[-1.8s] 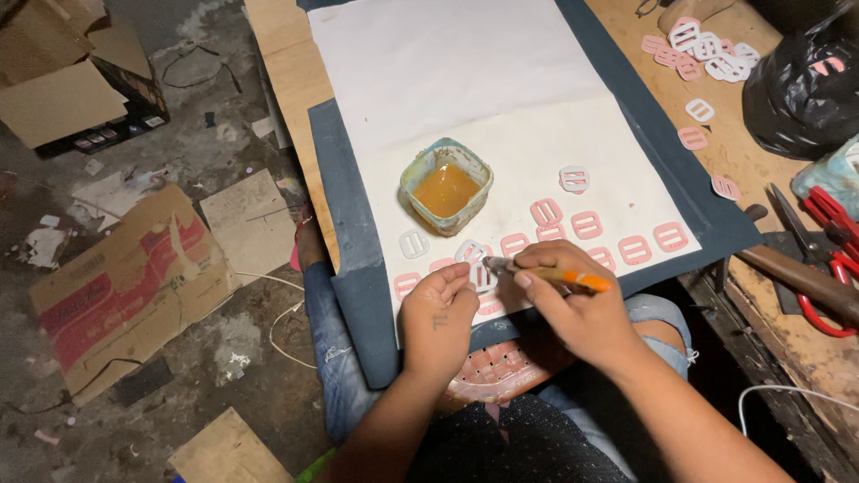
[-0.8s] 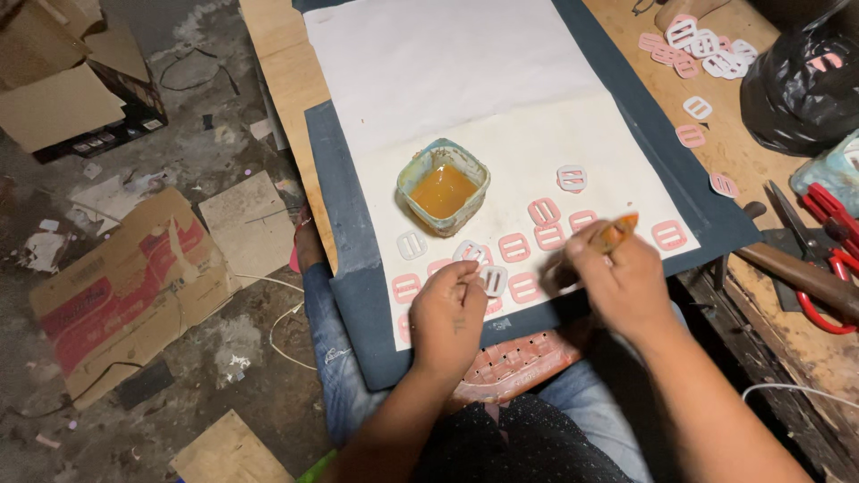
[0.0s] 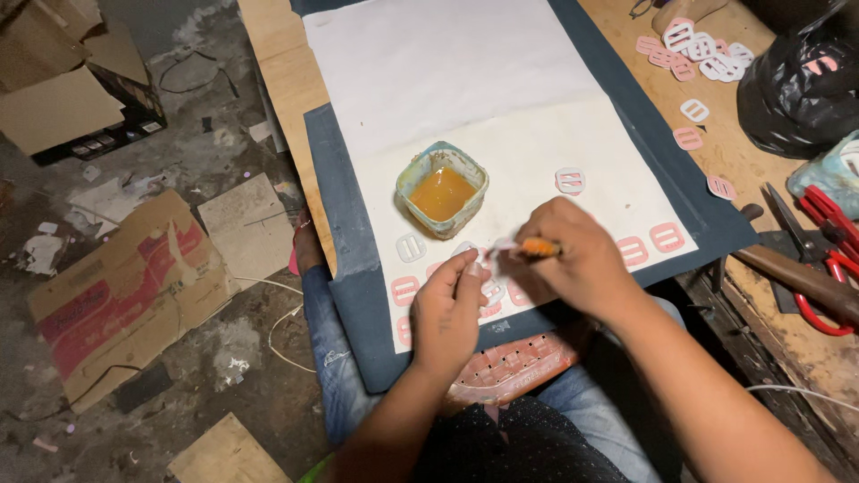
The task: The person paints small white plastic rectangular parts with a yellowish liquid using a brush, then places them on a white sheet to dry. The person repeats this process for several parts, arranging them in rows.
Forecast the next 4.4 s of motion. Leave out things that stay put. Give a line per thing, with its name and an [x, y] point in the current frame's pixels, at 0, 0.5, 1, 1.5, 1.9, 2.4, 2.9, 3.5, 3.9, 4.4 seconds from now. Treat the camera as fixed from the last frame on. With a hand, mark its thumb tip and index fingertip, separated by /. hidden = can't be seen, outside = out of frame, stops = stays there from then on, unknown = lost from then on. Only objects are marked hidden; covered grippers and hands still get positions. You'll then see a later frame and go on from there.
orange-handled paintbrush: [526, 250] [491, 159] [454, 158] [502, 198] [495, 246] [508, 270] [522, 263] [506, 179] [541, 144] [573, 160]
square tub of yellow liquid: [442, 189] [442, 189] [442, 189] [442, 189] [442, 189] [442, 189] [442, 189] [439, 185] [470, 139] [469, 139]
white plastic buckle: [481, 267] [441, 267] [444, 269] [440, 259] [443, 259] [442, 264] [446, 267] [400, 202] [415, 157] [409, 208]
left hand: [474, 269]/[478, 253] [431, 280]/[427, 259] [434, 283]/[439, 271] [435, 276]/[434, 260] [439, 277]/[435, 261] [430, 273]/[431, 261] [430, 275]/[434, 266] [392, 218]/[397, 211] [405, 171]/[410, 165] [386, 209]/[388, 194]
right hand: [525, 256]/[527, 243] [473, 174]/[480, 156] [441, 180]/[446, 162] [475, 213]/[482, 199] [476, 260]/[472, 247] [483, 286]/[480, 272] [496, 276]/[497, 264] [494, 171]/[481, 162] [527, 138]/[518, 131] [560, 185]/[572, 170]

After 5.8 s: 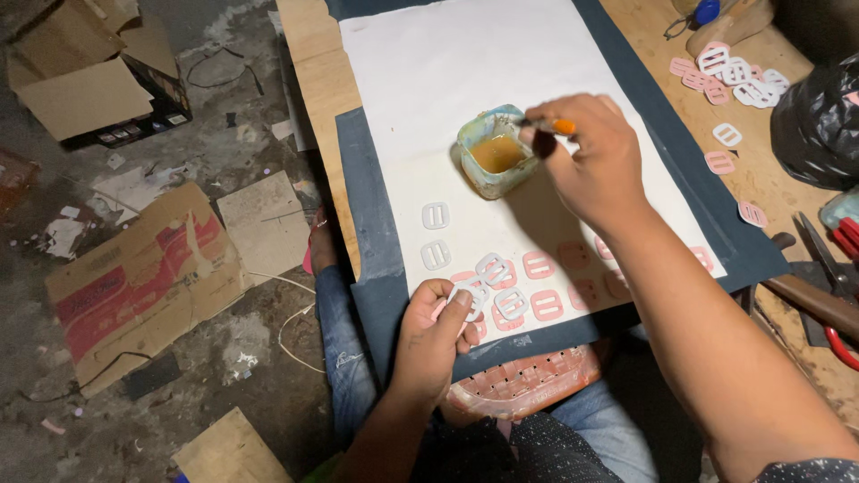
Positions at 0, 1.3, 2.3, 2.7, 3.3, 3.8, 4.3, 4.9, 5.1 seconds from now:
orange-handled paintbrush: [544, 126] [547, 320] [559, 253] [582, 191] [564, 292] [546, 309] [555, 322] [610, 284] [560, 307]
white plastic buckle: [468, 294] [472, 286] [517, 271] [540, 230] stops
pink and white plastic buckle: hidden hidden hidden [464, 317] [472, 286] [475, 289] [471, 286] [495, 300] [514, 313]
left hand: [463, 297]/[466, 295] [462, 296]/[463, 284] [481, 299]/[489, 282] [464, 315]/[473, 276] [465, 298]/[459, 278] [472, 303]/[467, 280] [458, 291]/[458, 279] [478, 304]/[479, 289] [497, 318]/[501, 301]
right hand: [528, 135]/[536, 121] [525, 323]/[525, 307] [537, 270]/[534, 264] [564, 206]/[568, 202] [533, 300]/[530, 284] [525, 314]/[522, 296] [531, 327]/[526, 309] [564, 288]/[559, 280] [546, 315]/[536, 296]

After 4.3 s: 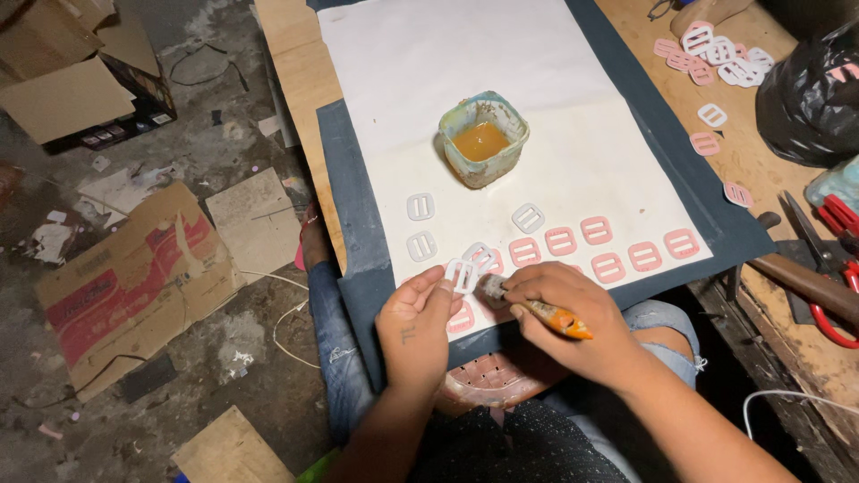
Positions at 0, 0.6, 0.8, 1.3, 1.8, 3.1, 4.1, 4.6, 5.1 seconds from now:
orange-handled paintbrush: [537, 309] [593, 269] [545, 293] [590, 148] [546, 149] stops
pink and white plastic buckle: [460, 276] [484, 290] [504, 302] [494, 296] [495, 295] [611, 228] [610, 228] [612, 225] [616, 224]
left hand: [447, 282]/[447, 270] [468, 295]/[468, 279] [487, 307]/[491, 291] [477, 302]/[478, 292] [478, 301]/[482, 292] [549, 296]/[550, 283] [548, 296]/[550, 283] [550, 303]/[553, 284] [442, 255]/[460, 245]
right hand: [519, 315]/[514, 297] [551, 275]/[546, 267] [535, 303]/[525, 284] [609, 141]/[596, 146] [537, 251]/[524, 243] [624, 227]/[633, 222] [621, 225]/[633, 221] [623, 223]/[628, 218] [518, 316]/[504, 283]

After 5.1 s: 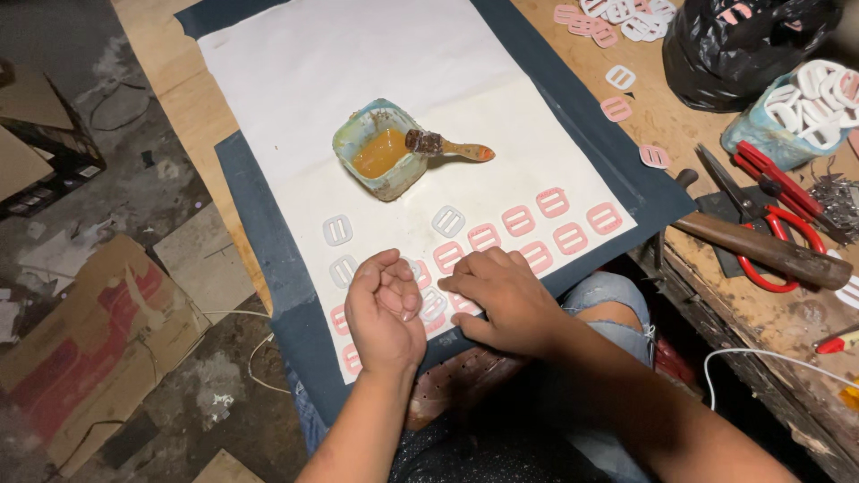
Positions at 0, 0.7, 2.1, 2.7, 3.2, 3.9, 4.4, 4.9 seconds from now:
pink and white plastic buckle: [432, 306] [461, 300] [580, 183] [583, 183] [582, 184] [581, 184] [575, 188] [585, 187]
left hand: [376, 272]/[393, 258] [441, 299]/[447, 288] [462, 313]/[464, 293] [462, 313]/[464, 292] [462, 313]/[464, 293] [462, 312]/[464, 293] [531, 267]/[531, 243] [569, 216]/[570, 195]
right hand: [464, 318]/[444, 288] [482, 300]/[480, 296] [591, 180]/[605, 169] [594, 180]/[608, 169] [593, 181]/[610, 170] [606, 178]/[615, 167] [579, 196]/[588, 196] [589, 192]/[591, 201]

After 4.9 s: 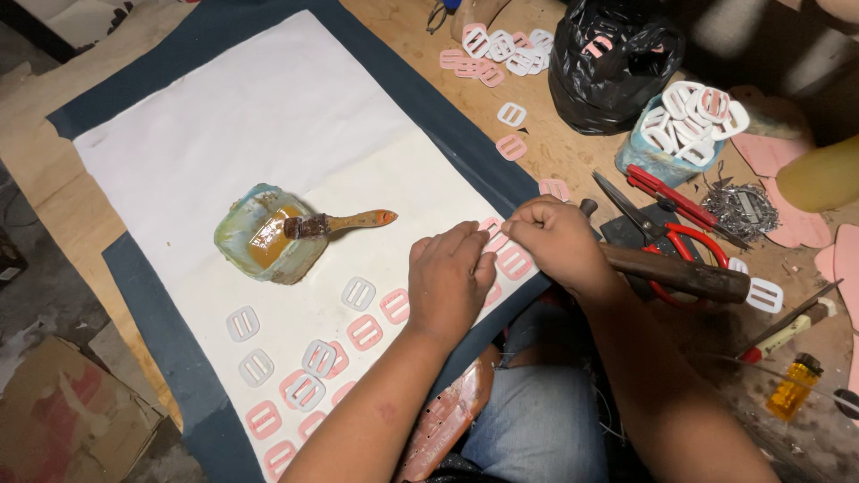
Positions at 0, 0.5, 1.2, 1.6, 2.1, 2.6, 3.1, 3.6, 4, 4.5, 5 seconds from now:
left hand: [489, 257]/[486, 236] [487, 255]/[488, 238] [486, 253]/[487, 237] [486, 253]/[487, 238] [468, 273]/[455, 222] [466, 269]/[468, 246] [448, 245]/[442, 232] [450, 243]/[440, 233] [447, 242]/[440, 234] [445, 243]/[438, 226] [439, 273]/[445, 240]
right hand: [511, 224]/[515, 231] [526, 217]/[517, 214] [529, 219]/[519, 216] [514, 227]/[510, 220] [499, 246]/[498, 229] [501, 243]/[498, 227] [500, 244]/[500, 227] [501, 245]/[500, 228] [495, 247]/[503, 224] [480, 257]/[507, 218] [479, 260]/[470, 244]

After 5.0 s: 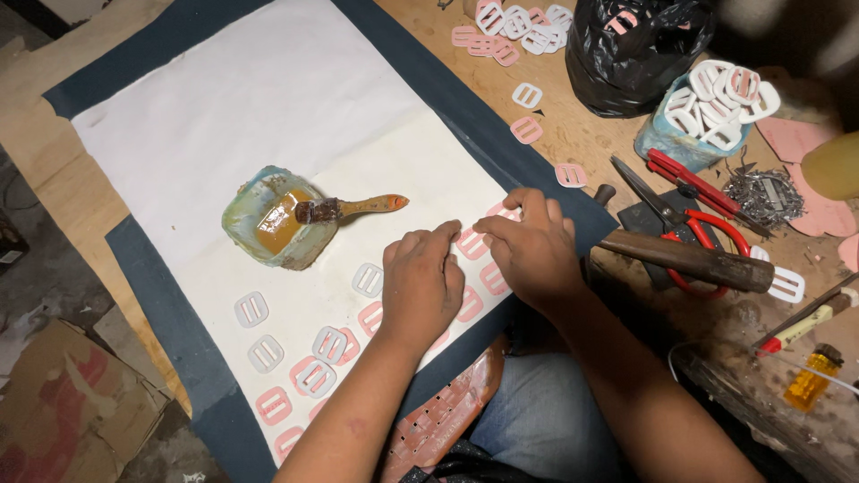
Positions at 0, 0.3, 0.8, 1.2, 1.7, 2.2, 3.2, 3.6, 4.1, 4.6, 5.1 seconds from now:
left hand: [449, 259]/[456, 226] [431, 269]/[436, 229] [436, 267]/[438, 245] [417, 252]/[411, 231] [427, 252]/[424, 232] [429, 251]/[424, 234] [431, 250]/[425, 236] [409, 243]/[408, 230] [339, 377]/[336, 358] [332, 426]/[319, 404] [266, 384]/[256, 356]
right hand: [489, 247]/[481, 230] [487, 254]/[481, 232] [486, 252]/[484, 227] [488, 250]/[494, 221] [489, 250]/[496, 221] [488, 250]/[496, 221] [463, 289]/[453, 274] [453, 297]/[442, 271] [441, 316]/[432, 285] [385, 335]/[381, 309] [305, 344]/[288, 319]

